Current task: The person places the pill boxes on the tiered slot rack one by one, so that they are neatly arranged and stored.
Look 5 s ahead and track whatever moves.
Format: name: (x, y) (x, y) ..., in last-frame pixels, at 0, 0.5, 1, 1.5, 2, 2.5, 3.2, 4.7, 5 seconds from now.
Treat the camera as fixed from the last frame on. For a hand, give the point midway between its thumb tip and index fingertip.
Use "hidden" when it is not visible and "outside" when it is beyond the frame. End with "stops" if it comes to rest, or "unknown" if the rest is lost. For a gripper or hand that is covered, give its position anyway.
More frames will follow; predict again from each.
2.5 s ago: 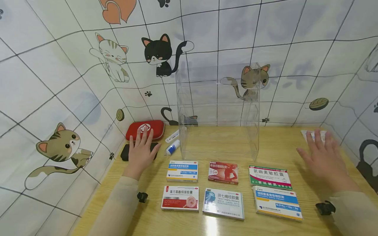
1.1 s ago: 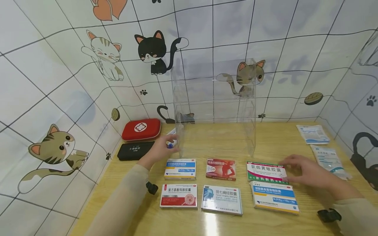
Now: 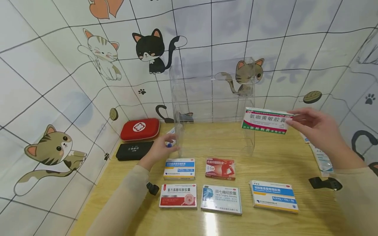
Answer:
green, pink and white pill box: (266, 121) (226, 79) (198, 61) (192, 71) stops
blue, white and yellow pill box: (274, 196) (274, 196) (274, 196) (274, 196) (274, 196) (274, 196) (273, 194) (258, 108) (247, 66)
right hand: (290, 118) (247, 73) (215, 56) (211, 63) (245, 105) (277, 161) (289, 192) (282, 106) (272, 61)

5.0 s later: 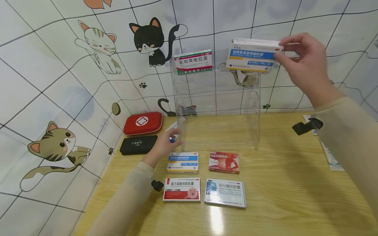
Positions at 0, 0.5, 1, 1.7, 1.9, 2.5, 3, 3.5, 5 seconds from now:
blue, white and yellow pill box: (253, 56) (245, 33) (237, 42) (237, 55) stops
small red pill box: (224, 163) (224, 163) (224, 163) (224, 163) (224, 163) (224, 163) (224, 162) (225, 164) (199, 76)
right hand: (280, 49) (268, 24) (258, 30) (257, 54) (255, 82) (243, 153) (239, 159) (239, 159) (213, 70)

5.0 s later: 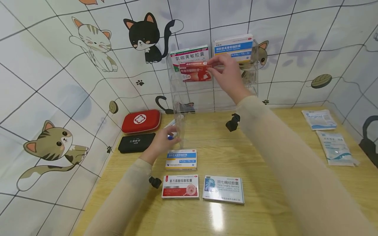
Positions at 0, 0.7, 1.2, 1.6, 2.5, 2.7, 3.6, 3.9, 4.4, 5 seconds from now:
small red pill box: (196, 72) (192, 80) stops
white and teal pill box: (223, 189) (223, 189) (223, 189) (223, 189) (223, 189) (223, 189) (229, 146) (231, 101) (233, 62) (230, 72)
right hand: (209, 66) (209, 77) (226, 136) (240, 172) (240, 188) (240, 187) (249, 142) (252, 94) (253, 54) (247, 62)

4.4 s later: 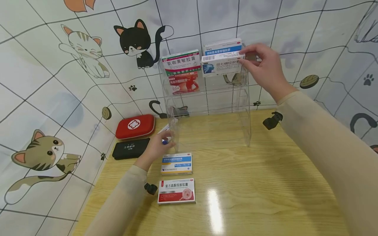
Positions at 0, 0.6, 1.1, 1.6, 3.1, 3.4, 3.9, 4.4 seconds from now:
white and teal pill box: (223, 65) (221, 75) (220, 77) stops
white and red pill box: (176, 191) (176, 191) (176, 191) (176, 191) (176, 191) (178, 193) (189, 173) (191, 111)
right hand: (242, 57) (237, 65) (236, 70) (230, 90) (191, 189) (193, 190) (204, 166) (209, 109)

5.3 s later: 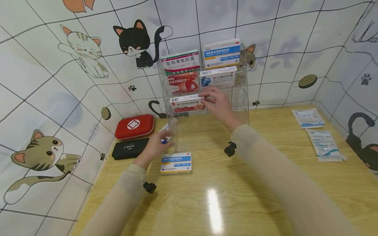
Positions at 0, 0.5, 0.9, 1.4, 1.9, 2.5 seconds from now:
blue, white and yellow pill box: (176, 163) (176, 163) (176, 163) (175, 162) (176, 163) (191, 154)
right hand: (202, 99) (207, 115) (195, 154) (189, 160) (189, 162) (206, 150)

